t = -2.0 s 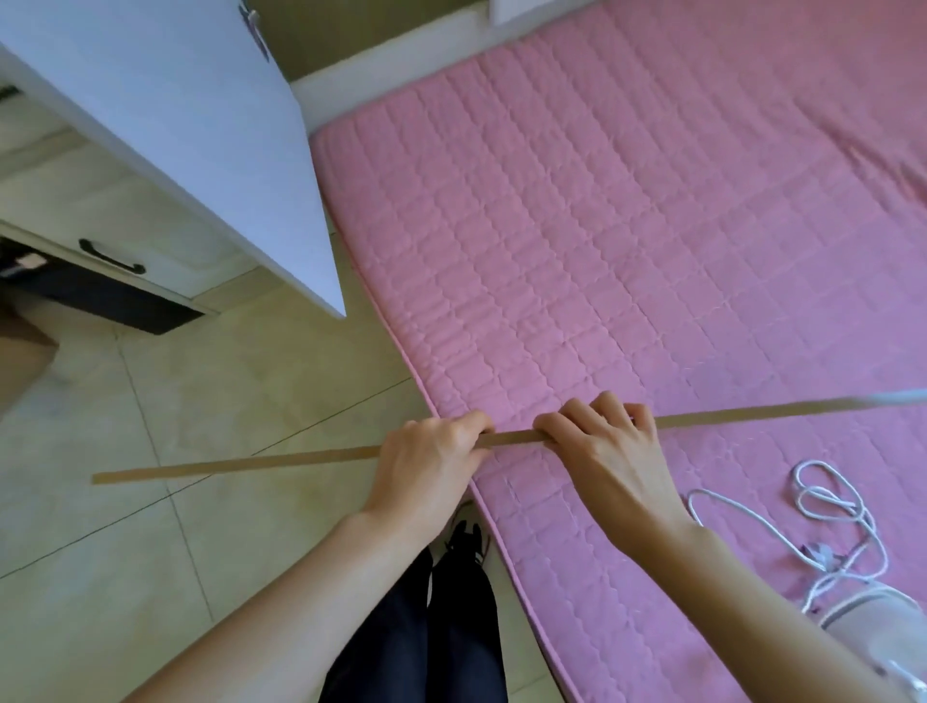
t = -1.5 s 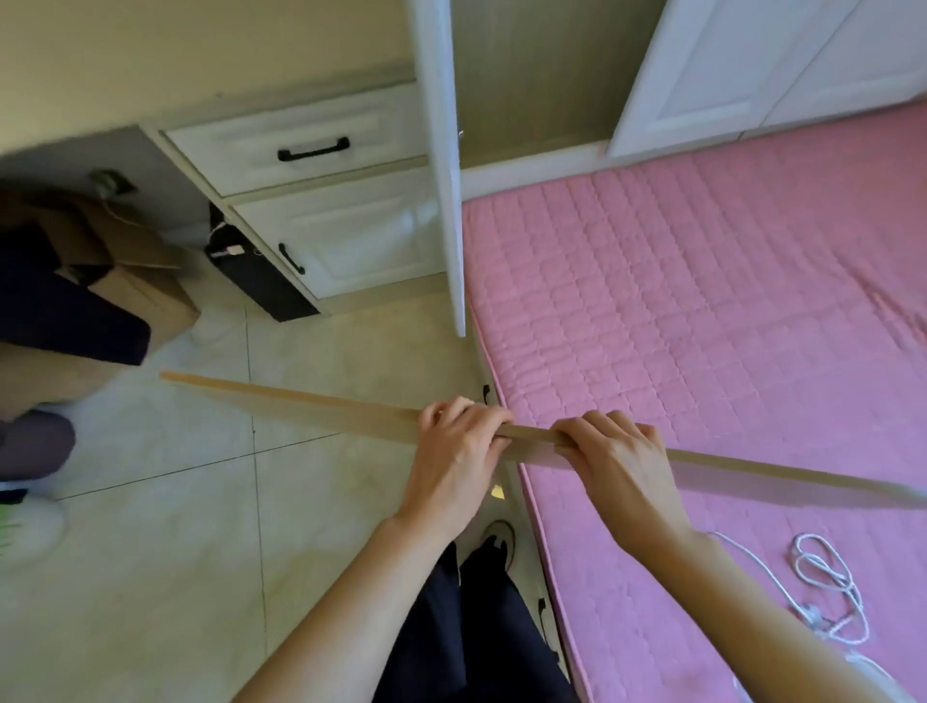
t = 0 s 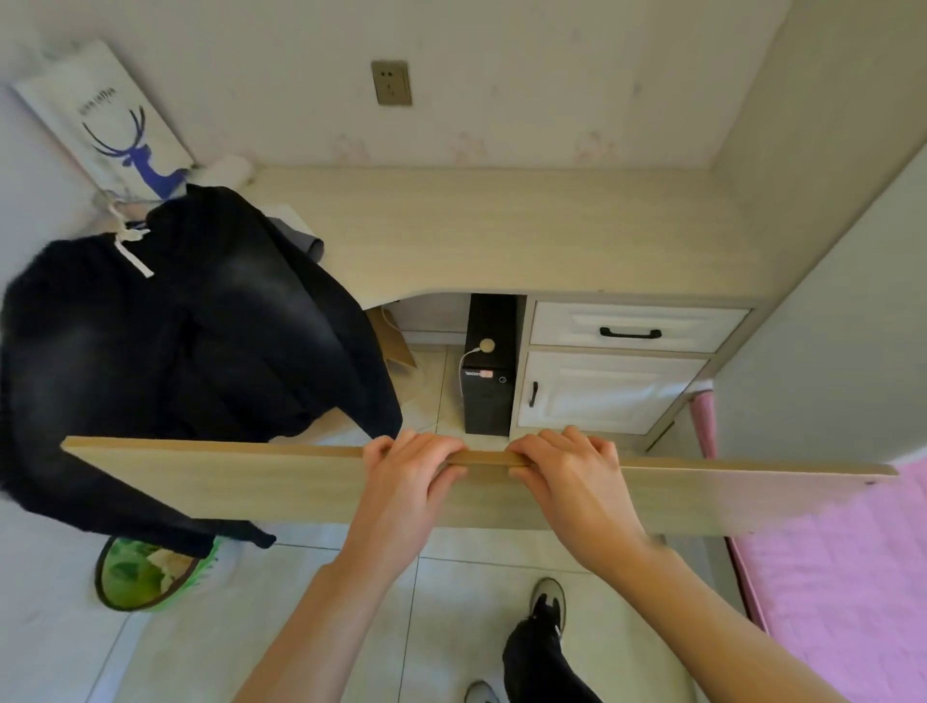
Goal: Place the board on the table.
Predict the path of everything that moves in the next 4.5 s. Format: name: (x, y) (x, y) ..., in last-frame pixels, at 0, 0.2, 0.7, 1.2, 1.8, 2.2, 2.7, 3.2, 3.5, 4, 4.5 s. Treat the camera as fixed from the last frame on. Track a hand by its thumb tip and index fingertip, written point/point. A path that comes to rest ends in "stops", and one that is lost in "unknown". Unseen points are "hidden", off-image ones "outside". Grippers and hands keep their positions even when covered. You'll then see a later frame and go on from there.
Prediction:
long wooden board: (485, 490) (485, 425) (533, 274) (554, 204) (534, 176) (530, 180) (527, 206) (516, 226) (508, 229) stops
left hand: (462, 467)/(469, 454) (460, 398)/(469, 385) (515, 242)/(514, 233) (538, 171)/(538, 165) (527, 146)/(530, 143) (517, 151)/(515, 149) (488, 210)/(474, 192) (461, 232)/(445, 214) (456, 234)/(441, 218) stops
right hand: (516, 470)/(512, 458) (514, 404)/(507, 389) (555, 236)/(542, 235) (573, 164)/(563, 166) (554, 141)/(545, 148) (543, 140)/(537, 147) (529, 192)/(535, 175) (522, 214)/(528, 199) (519, 216)/(523, 202) (540, 236)/(540, 222) (549, 244)/(553, 231)

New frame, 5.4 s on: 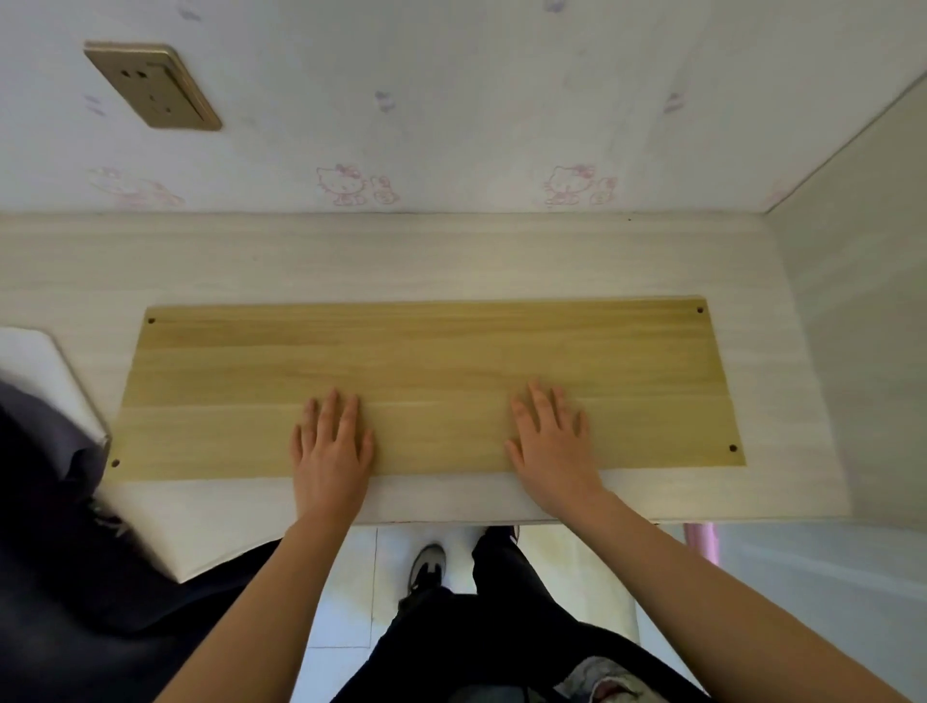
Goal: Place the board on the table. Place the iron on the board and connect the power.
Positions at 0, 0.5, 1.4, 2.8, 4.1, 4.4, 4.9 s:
left hand: (367, 433)/(350, 404) (374, 505)/(380, 483) outside outside outside outside outside
right hand: (509, 438)/(517, 394) (496, 542)/(518, 496) outside outside outside outside outside

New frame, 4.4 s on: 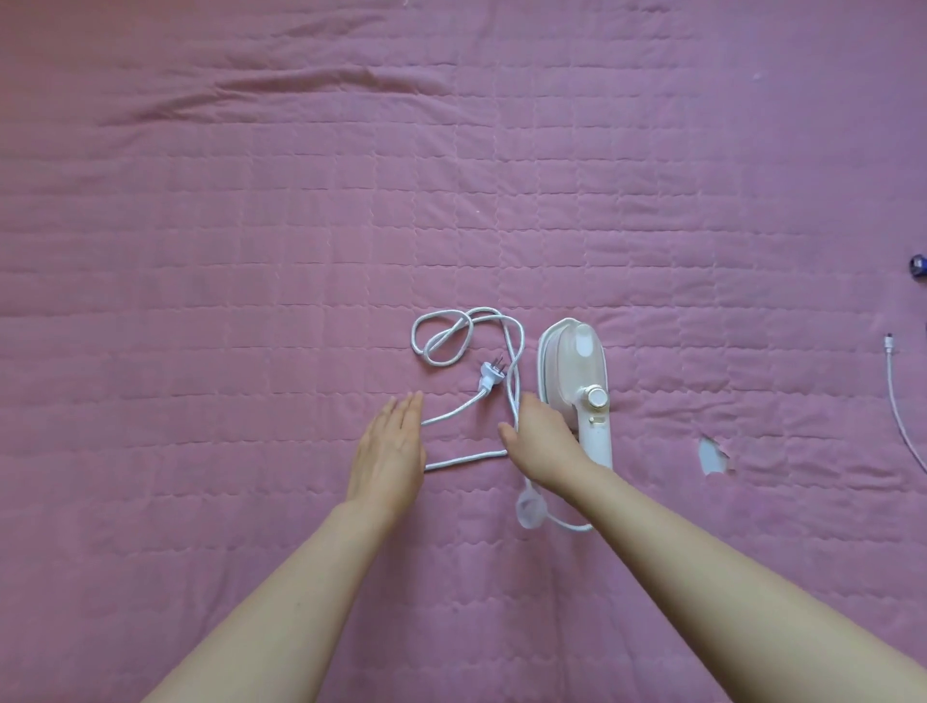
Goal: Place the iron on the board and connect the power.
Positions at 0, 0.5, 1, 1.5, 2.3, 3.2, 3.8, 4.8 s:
small white handheld iron: (582, 386) (582, 386) (582, 386) (582, 386) (582, 386) (581, 388) (588, 384) (594, 407)
white oval iron base: (562, 377) (562, 377) (562, 377) (562, 377) (562, 377) (562, 377) (566, 379) (550, 409)
white power cord with plug: (491, 377) (447, 388) (388, 344) (366, 322) (395, 352) (417, 355) (428, 354) (489, 418)
left hand: (408, 446)/(412, 396) (404, 411)/(414, 419) (344, 362)/(360, 357) (338, 372)/(347, 373) (473, 430)/(434, 423) (512, 411)/(508, 401) (542, 393)/(545, 395) (540, 442)/(535, 436)
right hand: (506, 424)/(521, 415) (512, 400)/(522, 387) (514, 413)/(489, 384) (501, 463)/(461, 450) (469, 469)/(454, 452) (582, 441)/(609, 426) (589, 428)/(604, 428) (654, 501)/(658, 482)

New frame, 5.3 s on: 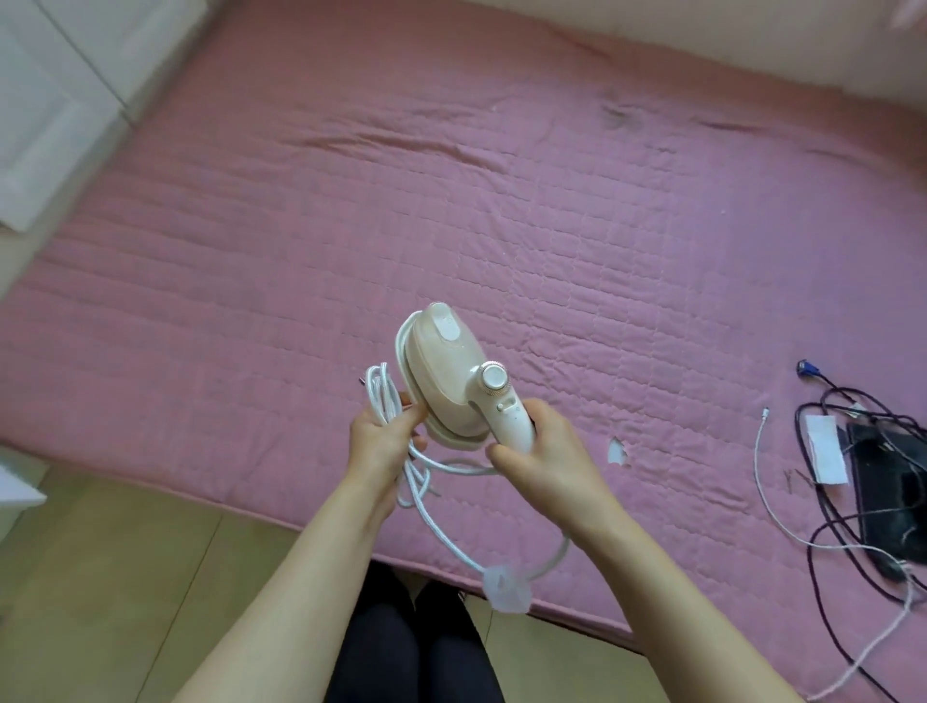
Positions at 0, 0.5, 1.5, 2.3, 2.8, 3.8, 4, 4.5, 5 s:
small white handheld iron: (466, 377) (136, 550) outside hidden outside outside outside outside outside
white oval iron base: (435, 384) (132, 558) outside hidden hidden outside outside outside outside
white power cord with plug: (380, 394) (61, 623) outside hidden hidden outside outside outside outside
left hand: (429, 405)/(419, 403) (151, 600)/(130, 614) outside unknown
right hand: (497, 449)/(501, 428) (221, 617)/(219, 601) outside unknown

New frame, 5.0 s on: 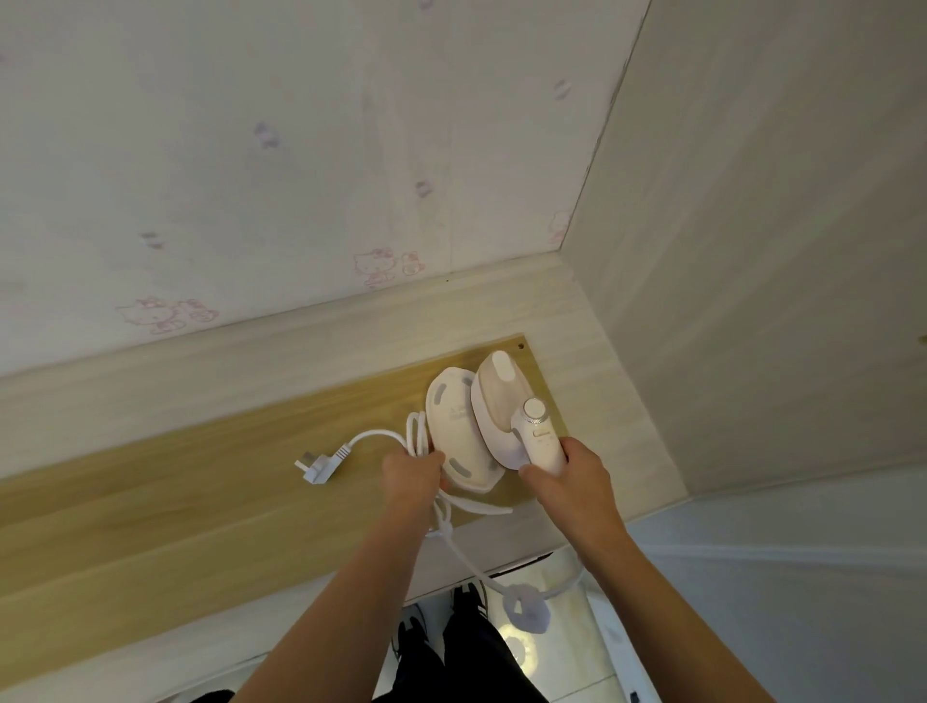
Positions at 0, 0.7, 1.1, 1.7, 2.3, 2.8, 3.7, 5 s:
small white handheld iron: (514, 413) (477, 418) (478, 422) (483, 414) stops
white power cord with plug: (320, 468) (284, 473) (278, 477) (241, 464) (26, 488) outside outside outside
left hand: (440, 455)/(434, 461) (366, 463)/(370, 456) (351, 467)/(347, 458) (300, 445)/(281, 438) (97, 471)/(70, 452) outside outside outside
right hand: (523, 469)/(535, 454) (479, 484)/(496, 472) (476, 487)/(497, 473) (343, 519)/(356, 515) (363, 458)/(354, 474) (407, 434)/(401, 445) outside outside

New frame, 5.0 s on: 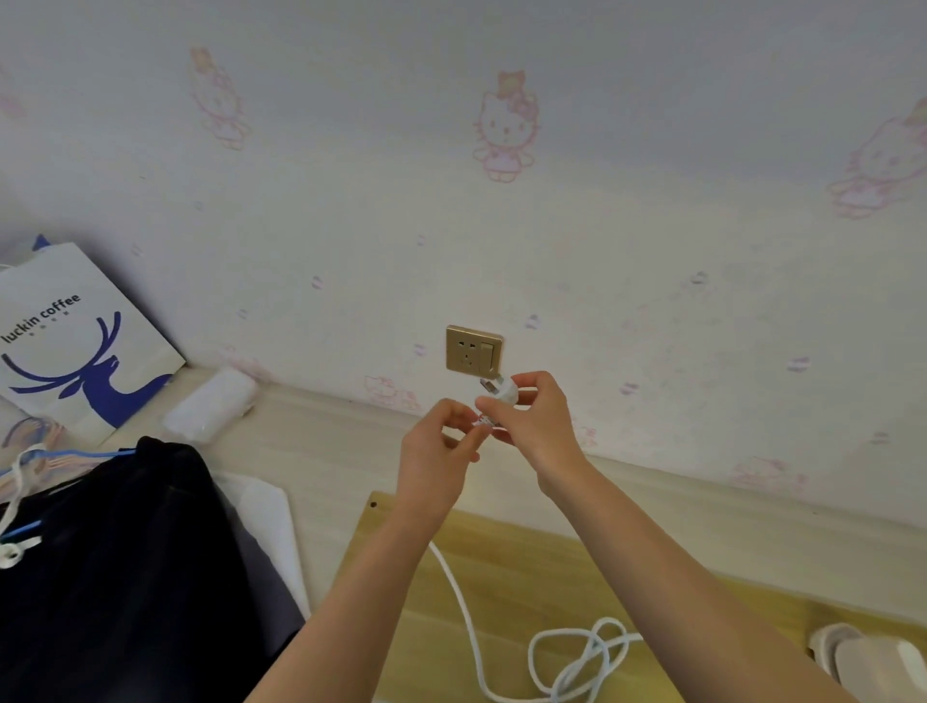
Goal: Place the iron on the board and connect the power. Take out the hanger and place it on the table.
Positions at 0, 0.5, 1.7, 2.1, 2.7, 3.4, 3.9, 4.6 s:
white power cord with plug: (500, 391) (481, 378) (462, 364) stops
left hand: (485, 421)/(477, 421) (463, 396)/(469, 379) (452, 373)/(460, 359) (451, 375)/(458, 364) (464, 451)/(465, 431) outside outside unknown
right hand: (480, 399)/(506, 382) (486, 385)/(498, 371) (466, 370)/(465, 360) (467, 367)/(470, 360) (525, 469)/(530, 441) outside outside unknown

